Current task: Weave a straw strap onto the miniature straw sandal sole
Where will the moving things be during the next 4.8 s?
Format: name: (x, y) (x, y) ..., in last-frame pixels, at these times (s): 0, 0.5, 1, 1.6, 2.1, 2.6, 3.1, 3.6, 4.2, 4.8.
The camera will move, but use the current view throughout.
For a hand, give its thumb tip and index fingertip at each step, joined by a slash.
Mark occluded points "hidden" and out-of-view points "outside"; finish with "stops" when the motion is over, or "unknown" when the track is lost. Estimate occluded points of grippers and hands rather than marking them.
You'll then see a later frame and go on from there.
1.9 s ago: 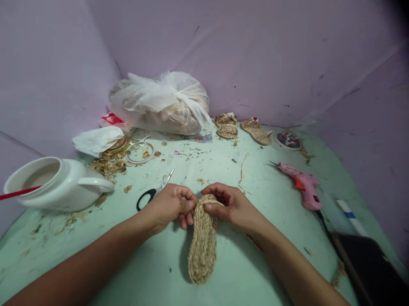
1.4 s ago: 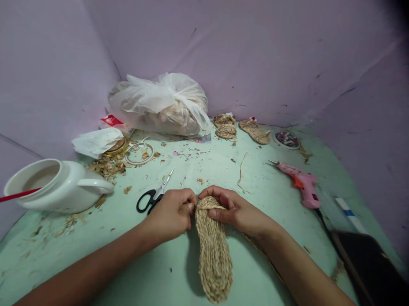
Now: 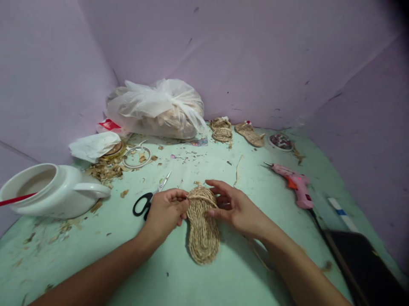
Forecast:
long braided straw cord: (255, 251) (257, 246) (225, 200) (220, 203) (218, 205) (217, 202) (218, 205) (216, 203) stops
left hand: (192, 202)/(191, 200) (190, 200)/(187, 196) (191, 199)/(188, 196) (192, 201)/(191, 198) (191, 202)/(191, 191) (189, 208)/(191, 208) (186, 206)/(190, 198) (185, 203)/(189, 199) (180, 197)/(182, 197) (188, 200)/(187, 196)
right hand: (209, 214)/(204, 186) (221, 212)/(222, 226) (219, 200)/(220, 203) (215, 202)/(220, 202) (213, 206)/(219, 207) (214, 202)/(216, 202) (216, 205)/(217, 205) (213, 202)/(215, 203) (214, 204)/(215, 205) (213, 203)/(211, 200)

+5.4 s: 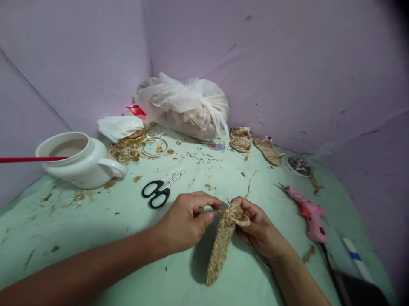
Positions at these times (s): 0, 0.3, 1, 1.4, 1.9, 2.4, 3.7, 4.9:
woven straw sandal sole: (222, 242) (219, 247) (221, 257) (224, 256) (221, 231) (227, 228) (220, 232) (216, 234)
long braided straw cord: (256, 253) (256, 257) (245, 277) (247, 277) (255, 271) (257, 264) (263, 258) (259, 255)
left hand: (213, 214)/(225, 210) (212, 215)/(223, 222) (212, 235)/(214, 237) (213, 228)/(215, 230) (203, 197)/(204, 198) (208, 200)/(204, 193) (201, 204)/(203, 201) (200, 206)/(204, 201)
right hand: (235, 219)/(232, 214) (230, 220)/(229, 216) (226, 238)/(226, 227) (225, 239)/(224, 224) (227, 216)/(226, 194) (226, 218)/(224, 194) (229, 210)/(229, 211) (225, 207)/(225, 210)

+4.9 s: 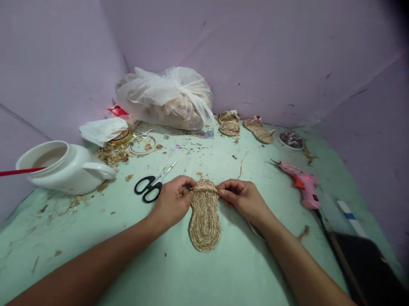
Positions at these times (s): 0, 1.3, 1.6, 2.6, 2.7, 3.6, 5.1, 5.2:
woven straw sandal sole: (204, 216) (215, 220) (218, 210) stops
long braided straw cord: (252, 229) (268, 228) (267, 224) (269, 223) (270, 223) (310, 224) (319, 233) (318, 232)
black-handled scissors: (155, 182) (155, 182) (155, 182) (189, 232) (197, 229) (216, 215) stops
left hand: (192, 194)/(196, 189) (204, 191)/(212, 188) (196, 187)/(203, 174) (203, 234)/(198, 232) (205, 241)/(197, 249) (211, 222)/(210, 231) (207, 236)/(215, 237) (207, 234)/(213, 235)
right hand: (217, 191)/(218, 193) (228, 197)/(232, 207) (228, 194)/(230, 200) (228, 193)/(230, 199) (228, 193)/(229, 199) (226, 200)/(228, 206) (225, 203)/(226, 210) (225, 204)/(227, 210)

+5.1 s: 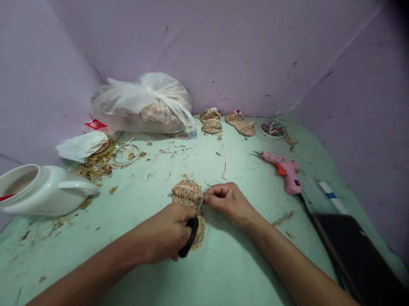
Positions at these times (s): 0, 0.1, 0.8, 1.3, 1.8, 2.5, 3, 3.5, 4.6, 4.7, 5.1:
woven straw sandal sole: (189, 208) (189, 208) (189, 208) (189, 208) (182, 227) (169, 221) (176, 221) (178, 220) (183, 220) (183, 220) (187, 220)
long braided straw cord: (280, 221) (279, 220) (247, 223) (253, 207) stops
black-handled scissors: (194, 221) (195, 218) (191, 229) (143, 177) (133, 182) stops
thin white tape roll: (126, 154) (126, 154) (126, 154) (126, 154) (126, 154) (126, 154) (137, 142) (173, 159) (167, 151) (170, 154) (181, 165)
left hand: (190, 238)/(198, 238) (189, 237)/(196, 237) (187, 249)/(187, 256) (137, 186)/(133, 192) (191, 183)/(198, 190) (151, 171)/(156, 175) (130, 155)/(136, 157) (162, 162)/(165, 167) (150, 157)/(151, 152) unknown
right hand: (207, 202)/(208, 210) (207, 203)/(208, 210) (215, 195)/(216, 202) (207, 197)/(207, 193) (194, 184)/(194, 184) (190, 174)/(191, 181) (190, 173)/(191, 181) (191, 178)/(191, 184) (192, 177)/(192, 183) (192, 177)/(192, 183) (189, 182)/(187, 188)

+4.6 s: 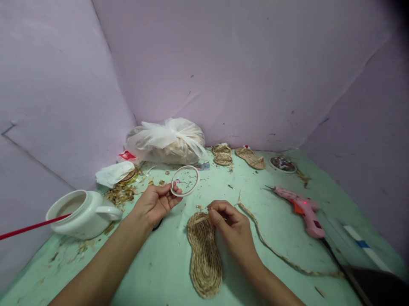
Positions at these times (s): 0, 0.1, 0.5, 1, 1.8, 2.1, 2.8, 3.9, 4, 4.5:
woven straw sandal sole: (204, 254) (205, 255) (209, 255) (207, 270) (205, 289) (202, 289) (197, 287) (203, 272) stops
thin white tape roll: (185, 181) (187, 184) (199, 196) (198, 202) (190, 208) (192, 209) (179, 216) (170, 211) stops
right hand: (211, 211)/(210, 216) (211, 211)/(210, 216) (209, 215)/(207, 221) (200, 234)/(197, 243) (201, 238)/(199, 245) (197, 245)/(195, 252) (192, 260)/(189, 266) (201, 234)/(201, 240) stops

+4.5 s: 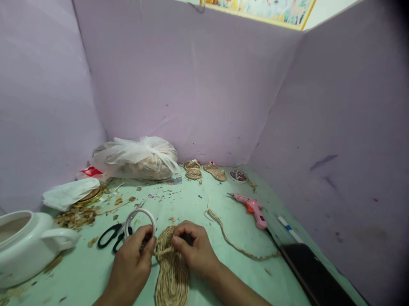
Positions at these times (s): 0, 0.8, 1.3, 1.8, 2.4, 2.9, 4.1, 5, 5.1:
woven straw sandal sole: (172, 270) (161, 283) (163, 279) (161, 283) stops
thin white tape roll: (140, 228) (148, 222) (155, 229) (150, 232) (157, 219) (156, 222) (162, 231) (157, 234) (158, 233)
left hand: (153, 238)/(154, 233) (155, 237)/(160, 240) (152, 248)/(167, 243) (127, 234)/(131, 231) (146, 229)/(149, 227) (142, 230)/(149, 232) (150, 239)/(158, 242) (152, 247)/(160, 250) (151, 246)/(160, 249)
right hand: (173, 238)/(173, 244) (169, 243)/(168, 249) (168, 247)/(167, 253) (169, 240)/(170, 248) (173, 235)/(173, 242) (174, 232)/(173, 240) (176, 236)/(177, 245) (163, 252)/(166, 260) (166, 248)/(170, 257)

